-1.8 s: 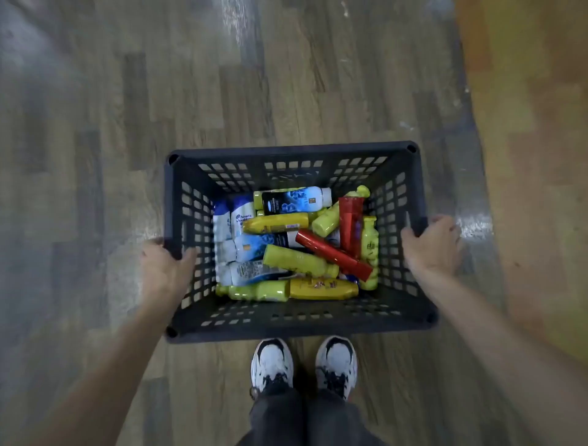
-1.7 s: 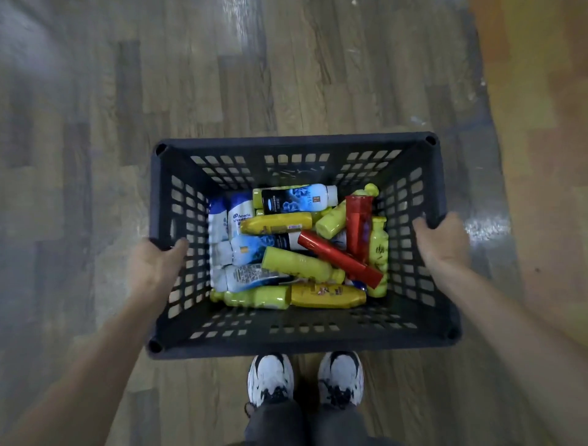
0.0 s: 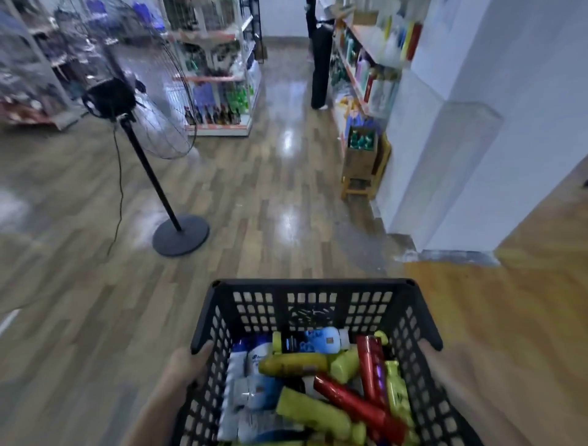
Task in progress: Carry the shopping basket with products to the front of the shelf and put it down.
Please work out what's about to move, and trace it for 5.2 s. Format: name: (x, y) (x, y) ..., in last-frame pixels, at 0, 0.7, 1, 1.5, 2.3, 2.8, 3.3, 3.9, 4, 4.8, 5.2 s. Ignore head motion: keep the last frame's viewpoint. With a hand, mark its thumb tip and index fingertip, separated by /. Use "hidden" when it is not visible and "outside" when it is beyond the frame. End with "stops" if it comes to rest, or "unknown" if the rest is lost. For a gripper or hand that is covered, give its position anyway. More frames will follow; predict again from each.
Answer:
black plastic basket: (317, 368) (319, 210) (314, 179) (309, 138) (295, 94) (292, 80) (294, 63) (302, 53) (304, 53) (310, 47) (312, 49)
left hand: (212, 343)/(207, 363) (239, 191)/(236, 200) (249, 162)/(247, 167) (259, 126)/(256, 129) (259, 87)/(258, 87) (264, 75)/(261, 74) (269, 61)/(267, 59) (281, 50)/(280, 48) (283, 50)/(282, 49) (295, 44)/(293, 43) (305, 44)/(303, 44)
right hand: (420, 342)/(435, 365) (393, 186)/(393, 201) (375, 159)/(374, 170) (358, 125)/(358, 133) (331, 85)/(332, 92) (322, 74)/(322, 79) (321, 59)/(321, 61) (327, 53)/(326, 52) (328, 52)/(327, 52) (332, 46)/(330, 47) (328, 50)/(325, 51)

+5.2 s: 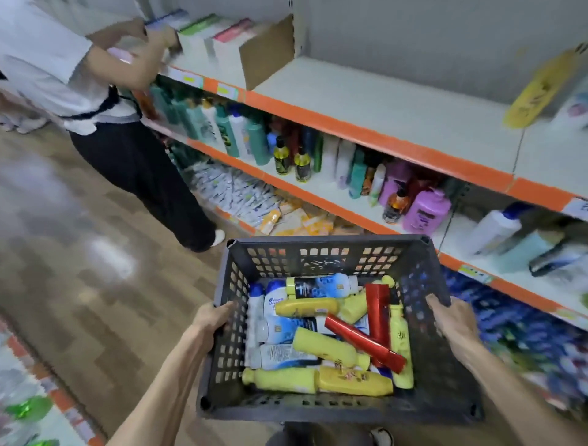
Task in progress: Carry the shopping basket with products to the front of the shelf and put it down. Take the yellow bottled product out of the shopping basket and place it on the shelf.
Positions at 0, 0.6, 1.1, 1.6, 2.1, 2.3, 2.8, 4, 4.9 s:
black plastic basket: (334, 326) (393, 368) (487, 423) outside (488, 445) (475, 430) (463, 408) (461, 402) (461, 402)
left hand: (235, 303)/(230, 313) (326, 292)/(320, 296) (424, 347)/(420, 353) (466, 367)/(467, 379) (440, 384)/(441, 391) (431, 382)/(431, 386) (425, 368)/(424, 372) (479, 415)/(482, 394) (477, 420)/(476, 404)
right hand: (431, 295)/(433, 314) (550, 428)/(540, 443) outside outside outside outside (551, 439)/outside (514, 430)/(516, 414) outside/(522, 429)

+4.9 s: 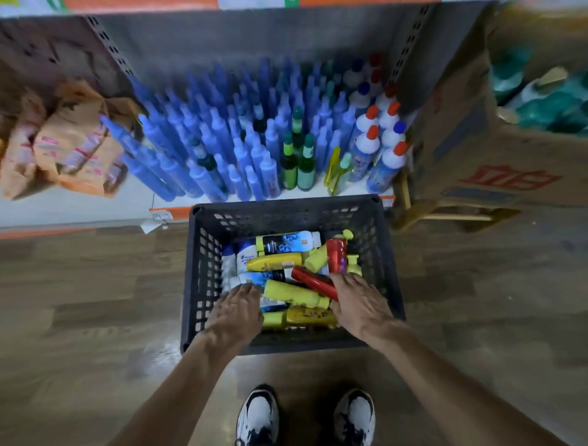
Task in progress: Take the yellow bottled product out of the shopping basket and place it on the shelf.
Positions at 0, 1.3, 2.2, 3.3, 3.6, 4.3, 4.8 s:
left hand: (261, 306)/(261, 279) (265, 271)/(264, 254) (266, 272)/(260, 258) unknown
right hand: (330, 299)/(328, 270) (324, 258)/(312, 242) (321, 261)/(310, 249) unknown

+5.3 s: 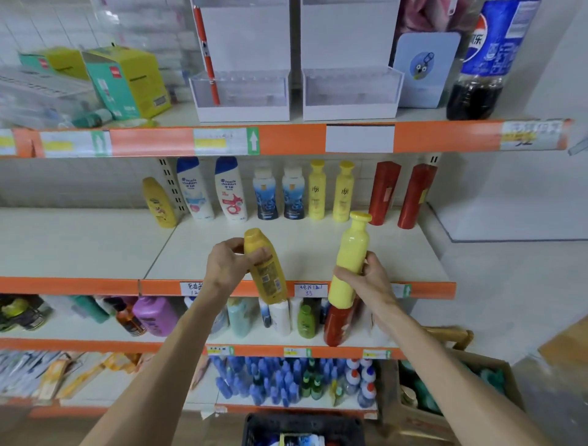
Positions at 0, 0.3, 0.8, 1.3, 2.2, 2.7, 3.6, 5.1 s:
golden yellow shampoo bottle: (266, 267) (273, 237) (294, 226) (295, 227) (300, 226) stops
pale yellow bottle: (350, 261) (347, 227) (349, 211) (344, 209) (349, 211) (347, 209) (346, 207) (345, 203)
left hand: (269, 249)/(260, 248) (279, 223)/(270, 217) (300, 215)/(293, 211) (300, 217)/(290, 209) (306, 217)/(298, 208) stops
right hand: (333, 269)/(348, 258) (332, 237)/(349, 226) (335, 221)/(351, 212) (333, 227)/(343, 214) (330, 225)/(353, 216) (331, 230)/(347, 216) (334, 230)/(346, 220) (331, 229)/(343, 220)

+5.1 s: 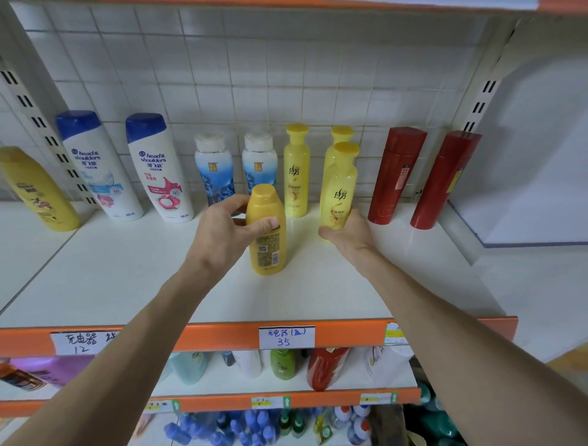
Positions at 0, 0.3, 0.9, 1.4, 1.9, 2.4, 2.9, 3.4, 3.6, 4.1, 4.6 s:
golden yellow shampoo bottle: (266, 230) (257, 229) outside outside outside outside (61, 227) (66, 228) outside outside outside
left hand: (276, 217)/(263, 199) (267, 221)/(253, 198) outside outside outside outside (57, 211)/(42, 183) (64, 245)/(73, 229) outside/(12, 221) outside/(15, 221) outside/(18, 222)
right hand: (317, 231)/(336, 217) (336, 242)/(355, 222) (40, 264)/(63, 227) (170, 273)/(189, 250) (185, 281)/(202, 260) (187, 284)/(201, 262) (186, 290)/(196, 267) (192, 285)/(202, 264) (192, 284)/(203, 264) (191, 282)/(200, 266) (190, 281)/(198, 268)

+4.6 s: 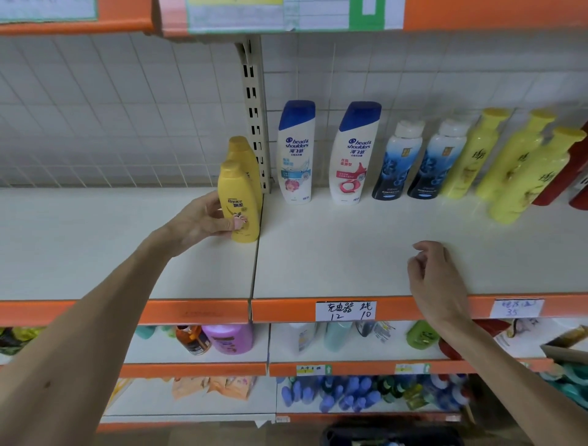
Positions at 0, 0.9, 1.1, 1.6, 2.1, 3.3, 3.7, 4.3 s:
left hand: (244, 228)/(250, 206) (407, 356)/(371, 283) outside/(494, 428) outside outside unknown
right hand: (416, 258)/(415, 246) (528, 337)/(528, 288) outside outside outside unknown

